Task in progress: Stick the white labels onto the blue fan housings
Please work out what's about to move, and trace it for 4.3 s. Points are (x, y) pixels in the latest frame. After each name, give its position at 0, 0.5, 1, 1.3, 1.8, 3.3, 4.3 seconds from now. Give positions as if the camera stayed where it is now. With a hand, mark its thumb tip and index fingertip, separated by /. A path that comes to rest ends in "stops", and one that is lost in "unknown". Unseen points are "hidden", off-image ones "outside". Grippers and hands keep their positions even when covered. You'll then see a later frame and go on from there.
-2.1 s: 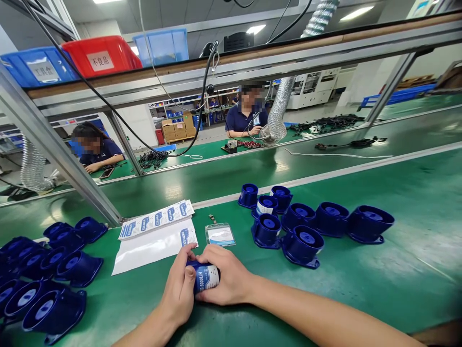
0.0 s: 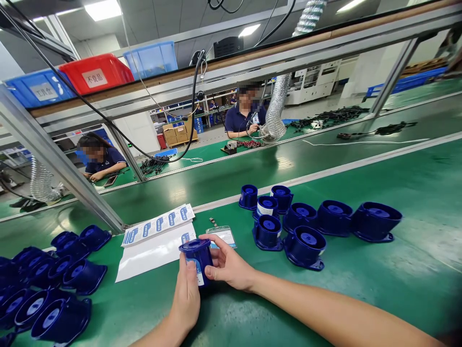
blue fan housing: (197, 262) (200, 260) (197, 262) (196, 262) (197, 262) (201, 272) (201, 272)
left hand: (190, 260)/(191, 246) (188, 259)/(185, 237) unknown
right hand: (205, 273)/(200, 239) (211, 268)/(201, 237) (200, 281)/(198, 239) (201, 280)/(197, 239) (202, 273)/(198, 235) (205, 284)/(197, 243) (205, 284)/(197, 242)

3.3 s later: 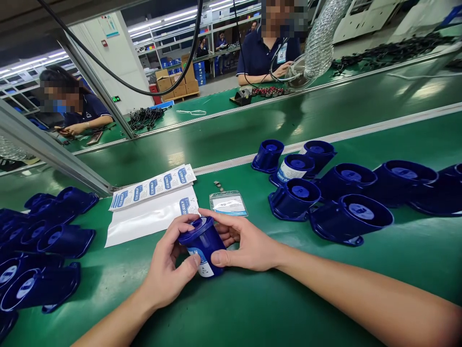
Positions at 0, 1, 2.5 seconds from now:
left hand: (201, 252)/(196, 235) (203, 248)/(197, 238) (187, 229)/(189, 211)
right hand: (209, 264)/(198, 211) (209, 263)/(198, 210) (244, 225)/(228, 201)

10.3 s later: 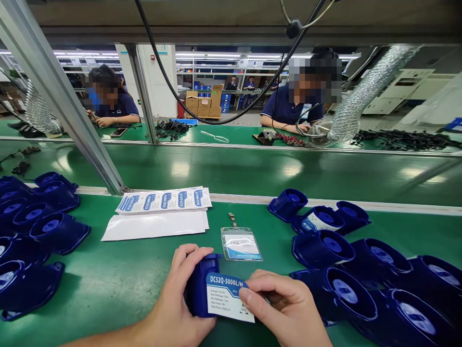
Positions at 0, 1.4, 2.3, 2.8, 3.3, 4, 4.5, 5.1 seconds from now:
blue fan housing: (204, 286) (204, 286) (203, 286) (203, 287) (203, 287) (204, 286) (218, 302) (216, 298)
white and blue label: (230, 297) (228, 296) (228, 297) (228, 296) (227, 295) (225, 293) (233, 315) (230, 300)
left hand: (208, 305)/(213, 253) (207, 306)/(213, 252) (206, 309)/(213, 253) (204, 309)/(213, 253) (204, 311)/(213, 254) (205, 308)/(212, 254) (212, 307)/(229, 278) (214, 308)/(220, 271)
right hand: (238, 290)/(240, 299) (238, 288)/(239, 298) (237, 290)/(237, 297) (236, 288)/(238, 297) (235, 287)/(238, 297) (236, 285)/(236, 293) (221, 297)/(219, 256) outside/(221, 265)

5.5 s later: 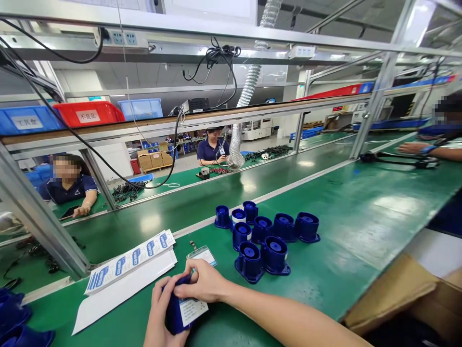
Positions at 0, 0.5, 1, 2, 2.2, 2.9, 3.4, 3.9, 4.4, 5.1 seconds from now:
blue fan housing: (183, 306) (180, 291) (180, 278) (178, 291) (177, 290) (177, 293) (177, 290) (178, 297) (179, 292) (181, 298)
white and blue label: (192, 307) (185, 290) (183, 273) (183, 288) (182, 288) (183, 289) (182, 287) (185, 297) (182, 292) (183, 300)
left hand: (185, 308)/(181, 277) (188, 299)/(168, 274) (178, 288)/(163, 269) (182, 297)/(174, 279) (183, 297)/(174, 280) (183, 301)/(171, 287) (184, 295)/(171, 290) (182, 286)/(171, 297) (174, 271)/(171, 279) (173, 279)/(176, 289)
right hand: (175, 302)/(186, 279) outside/(181, 267) (184, 309)/(183, 265) (185, 303)/(179, 269) (185, 305)/(178, 271) (185, 306)/(177, 277) (184, 302)/(175, 280) (183, 285)/(177, 282) (179, 304)/(176, 282) (174, 286)/(183, 288)

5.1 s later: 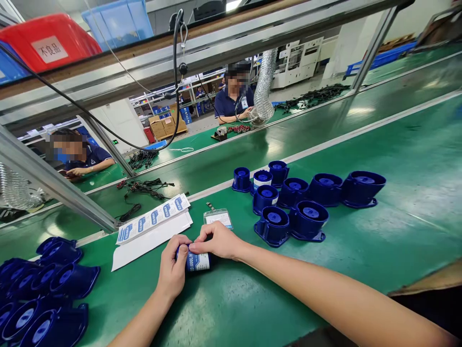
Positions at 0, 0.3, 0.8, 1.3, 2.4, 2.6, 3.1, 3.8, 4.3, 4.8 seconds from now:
blue fan housing: (196, 258) (193, 259) (194, 259) (195, 260) (195, 271) (191, 254) (187, 252) (189, 250) stops
white and blue label: (198, 260) (198, 260) (199, 260) (201, 271) (200, 281) (192, 262) (186, 263) (188, 261) (185, 259) (184, 256)
left hand: (186, 243)/(190, 249) (176, 241)/(191, 245) (177, 247)/(191, 243) (186, 260)/(191, 242) (174, 284)/(179, 240) (154, 247)/(168, 228) unknown
right hand: (188, 248)/(198, 249) (193, 277)/(186, 247) (189, 282)/(189, 254) (188, 269)/(190, 255) (200, 248)/(195, 261) (199, 244)/(184, 238) (195, 252)/(187, 222) (193, 251)/(189, 223) (195, 247)/(188, 222) (192, 250)/(189, 226)

